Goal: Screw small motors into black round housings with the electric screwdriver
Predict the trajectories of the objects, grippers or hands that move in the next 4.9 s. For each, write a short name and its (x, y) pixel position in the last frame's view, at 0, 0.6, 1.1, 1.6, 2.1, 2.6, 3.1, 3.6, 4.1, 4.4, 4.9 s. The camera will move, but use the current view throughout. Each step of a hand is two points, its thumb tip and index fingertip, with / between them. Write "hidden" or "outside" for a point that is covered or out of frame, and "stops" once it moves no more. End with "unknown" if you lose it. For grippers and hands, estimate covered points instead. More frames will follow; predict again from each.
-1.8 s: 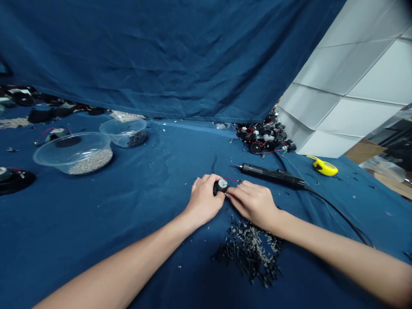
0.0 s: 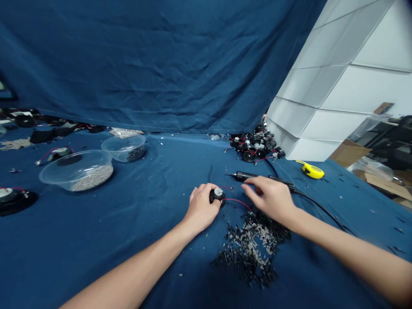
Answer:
black electric screwdriver: (264, 180) (272, 174) (364, 166) (397, 179) (259, 143) (251, 150) (250, 151) (250, 150) (246, 142) (240, 145) (239, 142)
right hand: (246, 189)/(246, 185) (268, 173)/(272, 167) (355, 171)/(357, 155) outside (245, 132)/(253, 129) (238, 139)/(246, 140) (237, 140)/(246, 141) (236, 140)/(245, 140) (223, 145)/(234, 141) (215, 149)/(229, 146) (211, 153)/(225, 149)

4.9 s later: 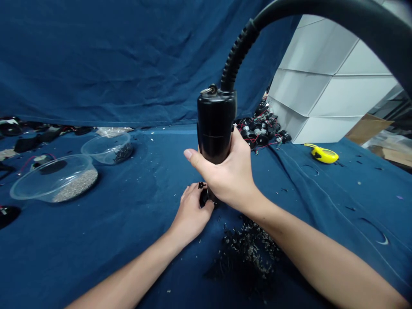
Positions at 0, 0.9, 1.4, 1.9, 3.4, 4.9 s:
black electric screwdriver: (216, 137) (210, 148) (211, 154) (220, 159) (270, 158) (261, 182)
black round housing with motor: (206, 197) (205, 196) (203, 197) (201, 197) (207, 199) (221, 224)
left hand: (212, 200)/(214, 191) (212, 201)/(214, 189) (212, 200)/(215, 189) (209, 203)/(213, 190) (212, 209)/(212, 193) (222, 250)/(225, 203)
right hand: (187, 153)/(205, 146) (182, 161)/(195, 151) (181, 164)/(189, 139) (187, 163)/(198, 142) (284, 135)/(270, 144) (236, 240)/(228, 226)

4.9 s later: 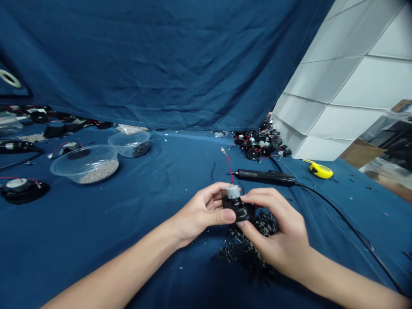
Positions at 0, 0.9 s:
black round housing with motor: (236, 203) (241, 217)
left hand: (238, 218)/(237, 190) (246, 243)/(246, 207)
right hand: (245, 218)/(242, 203) (252, 225)/(253, 218)

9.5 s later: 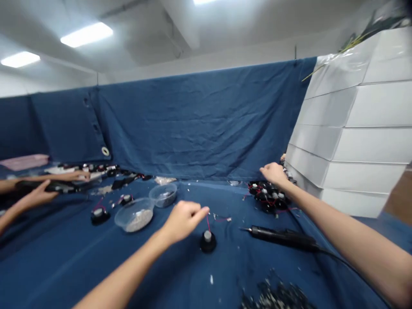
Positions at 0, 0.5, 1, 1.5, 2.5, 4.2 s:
left hand: (206, 207)/(190, 220) (204, 226)/(193, 232) (178, 227)/(174, 232) (178, 226)/(173, 228) (192, 210)/(185, 212) (206, 244)/(212, 224)
right hand: (255, 169)/(258, 174) (242, 221)/(252, 227) (255, 244)/(265, 253) (250, 244)/(259, 252) outside outside

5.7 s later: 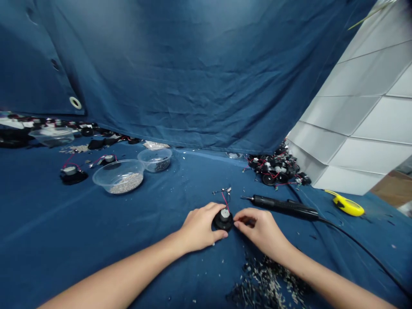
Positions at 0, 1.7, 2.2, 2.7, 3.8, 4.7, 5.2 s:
right hand: (238, 223)/(233, 223) (237, 219)/(236, 219) (237, 219)/(238, 220) (242, 212)/(242, 217) (245, 230)/(241, 224) (228, 237)/(227, 236) (227, 237)/(226, 236)

